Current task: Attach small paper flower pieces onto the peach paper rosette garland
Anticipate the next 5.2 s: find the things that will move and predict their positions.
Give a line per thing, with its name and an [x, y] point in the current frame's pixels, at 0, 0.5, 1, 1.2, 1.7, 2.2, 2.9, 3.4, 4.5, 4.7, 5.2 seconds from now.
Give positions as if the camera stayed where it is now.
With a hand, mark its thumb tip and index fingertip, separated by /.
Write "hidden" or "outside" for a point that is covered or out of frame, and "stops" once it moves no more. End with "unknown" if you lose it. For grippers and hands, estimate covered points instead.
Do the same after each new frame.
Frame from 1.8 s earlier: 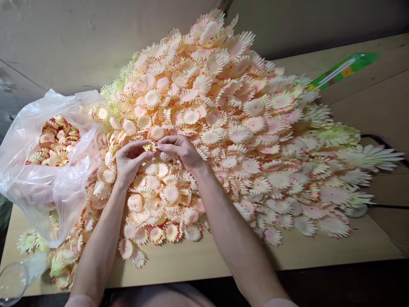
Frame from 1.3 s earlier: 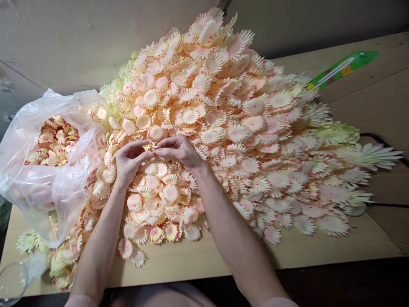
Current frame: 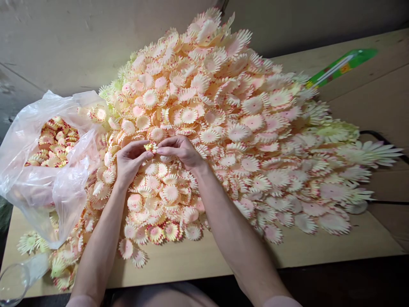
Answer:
small stack of red-tipped yellow paper flowers: [150, 147] [152, 149] [141, 145] [141, 145] [148, 147] [151, 148] [141, 146] [149, 144] [148, 147] [133, 142] [153, 146]
left hand: [154, 155]/[148, 143] [158, 159]/[152, 146] [145, 150]/[139, 141] [145, 150]/[139, 141] [155, 154]/[149, 145] [152, 149]/[150, 151] [135, 140]/[134, 146] [155, 156]/[139, 131] [153, 152]/[145, 143] [145, 146]/[137, 139] [157, 159]/[145, 139]
right hand: [157, 153]/[156, 152] [156, 154]/[155, 152] [154, 151]/[156, 150] [154, 152]/[156, 151] [155, 152]/[155, 151] [154, 151]/[154, 151] [158, 148]/[164, 150] [160, 141]/[159, 145] [154, 148]/[165, 154] [160, 152]/[172, 155] [158, 146]/[162, 145]

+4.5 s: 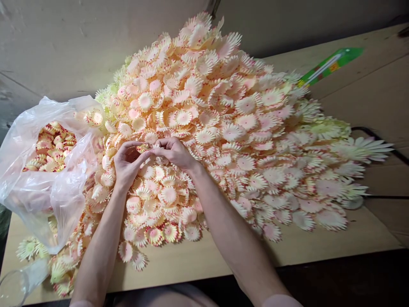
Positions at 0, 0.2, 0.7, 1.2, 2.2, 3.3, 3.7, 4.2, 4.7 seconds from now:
small stack of red-tipped yellow paper flowers: [145, 149] [129, 145] [150, 149] [149, 150] [134, 149] [150, 151] [152, 151] [152, 151] [140, 146]
left hand: [150, 154]/[141, 146] [142, 149]/[134, 141] [154, 161]/[142, 141] [153, 162]/[146, 147] [134, 147]/[130, 141] [154, 160]/[148, 144] [155, 161]/[151, 145] [155, 161]/[150, 144] [140, 148]/[137, 141]
right hand: [150, 151]/[162, 156] [156, 154]/[169, 157] [154, 148]/[158, 148] [153, 151]/[153, 153] [160, 151]/[163, 150] [155, 152]/[154, 156] [156, 151]/[155, 154] [157, 151]/[157, 154] [158, 153]/[159, 155]

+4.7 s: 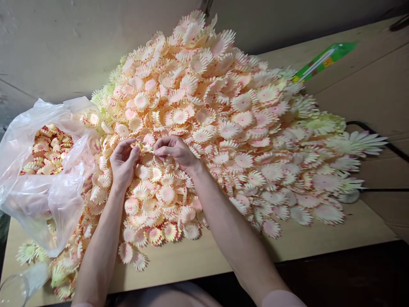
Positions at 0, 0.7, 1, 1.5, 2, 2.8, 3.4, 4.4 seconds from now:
small stack of red-tipped yellow paper flowers: [137, 147] [141, 149] [145, 149] [145, 147] [129, 144] [147, 148] [137, 145] [126, 142]
left hand: [138, 148]/[134, 142] [143, 151]/[137, 144] [147, 153]/[143, 146] [147, 150]/[143, 146] [128, 143]/[125, 138] [147, 157]/[142, 145] [138, 147]/[135, 140] [132, 143]/[129, 141]
right hand: [155, 152]/[157, 155] [147, 155]/[156, 159] [152, 157]/[164, 159] [153, 155]/[165, 158] [155, 156]/[169, 157] [154, 149]/[152, 149] [152, 151]/[152, 152] [151, 156]/[163, 159]

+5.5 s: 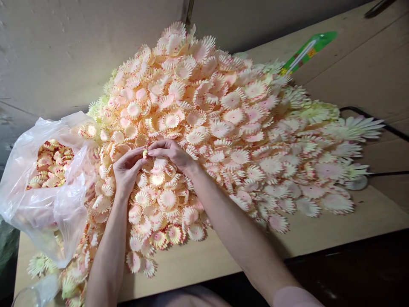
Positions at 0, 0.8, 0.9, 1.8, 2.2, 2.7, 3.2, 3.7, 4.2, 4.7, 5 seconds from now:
small stack of red-tipped yellow paper flowers: [145, 153] [135, 152] [134, 152] [139, 151] [144, 152] [129, 152] [134, 152] [120, 151] [141, 150] [143, 152] [133, 153]
left hand: [147, 161]/[142, 151] [134, 153]/[130, 148] [135, 154]/[130, 148] [140, 158]/[133, 147] [146, 161]/[141, 149] [130, 151]/[129, 148] [130, 152]/[128, 149] [123, 150]/[122, 147] [140, 158]/[135, 149] [144, 159]/[139, 149] [132, 152]/[129, 149]
right hand: [149, 154]/[148, 154] [148, 154]/[152, 161] [144, 154]/[152, 162] [149, 151]/[150, 152] [148, 154]/[146, 154] [146, 158]/[146, 160] [140, 156]/[143, 157] [148, 167]/[158, 168] [147, 146]/[152, 152] [148, 155]/[148, 156] [149, 160]/[151, 163]

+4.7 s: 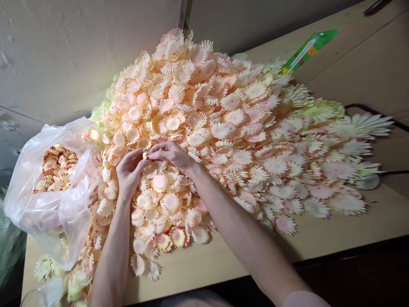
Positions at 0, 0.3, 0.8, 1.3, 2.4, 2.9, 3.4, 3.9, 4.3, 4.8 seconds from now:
small stack of red-tipped yellow paper flowers: [145, 155] [135, 156] [140, 156] [134, 156] [130, 153] [133, 153] [144, 153] [147, 156] [148, 156] [144, 157]
left hand: [147, 162]/[141, 152] [134, 155]/[132, 152] [138, 157]/[134, 153] [133, 155]/[130, 153] [128, 155]/[122, 151] [129, 157]/[125, 150] [143, 162]/[141, 152] [148, 163]/[145, 152] [148, 163]/[146, 153] [144, 161]/[142, 155]
right hand: [150, 157]/[150, 159] [151, 163]/[153, 165] [145, 160]/[154, 165] [145, 168]/[151, 167] [147, 170]/[151, 166] [150, 151]/[163, 162] [150, 156]/[150, 154] [150, 155]/[150, 157] [152, 156]/[150, 158] [149, 159]/[149, 160]

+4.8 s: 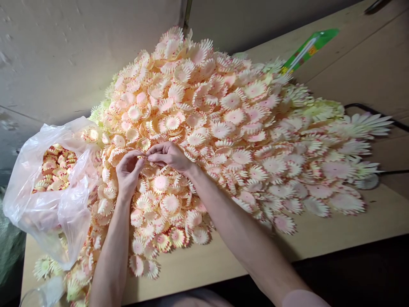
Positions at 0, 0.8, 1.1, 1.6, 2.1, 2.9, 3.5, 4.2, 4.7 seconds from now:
small stack of red-tipped yellow paper flowers: [143, 157] [142, 154] [144, 155] [142, 155] [140, 157] [133, 158] [123, 160] [140, 159] [143, 162]
left hand: [144, 160]/[142, 155] [138, 157]/[134, 151] [140, 158]/[135, 151] [142, 158]/[134, 150] [139, 158]/[138, 156] [133, 160]/[135, 165] [122, 161]/[119, 173] [138, 163]/[141, 164] [137, 164]/[140, 164]
right hand: [148, 159]/[148, 160] [147, 157]/[147, 159] [149, 157]/[148, 161] [145, 160]/[146, 161] [144, 159]/[144, 160] [146, 160]/[148, 161] [159, 160]/[160, 162] [141, 161]/[155, 156] [145, 161]/[151, 163]

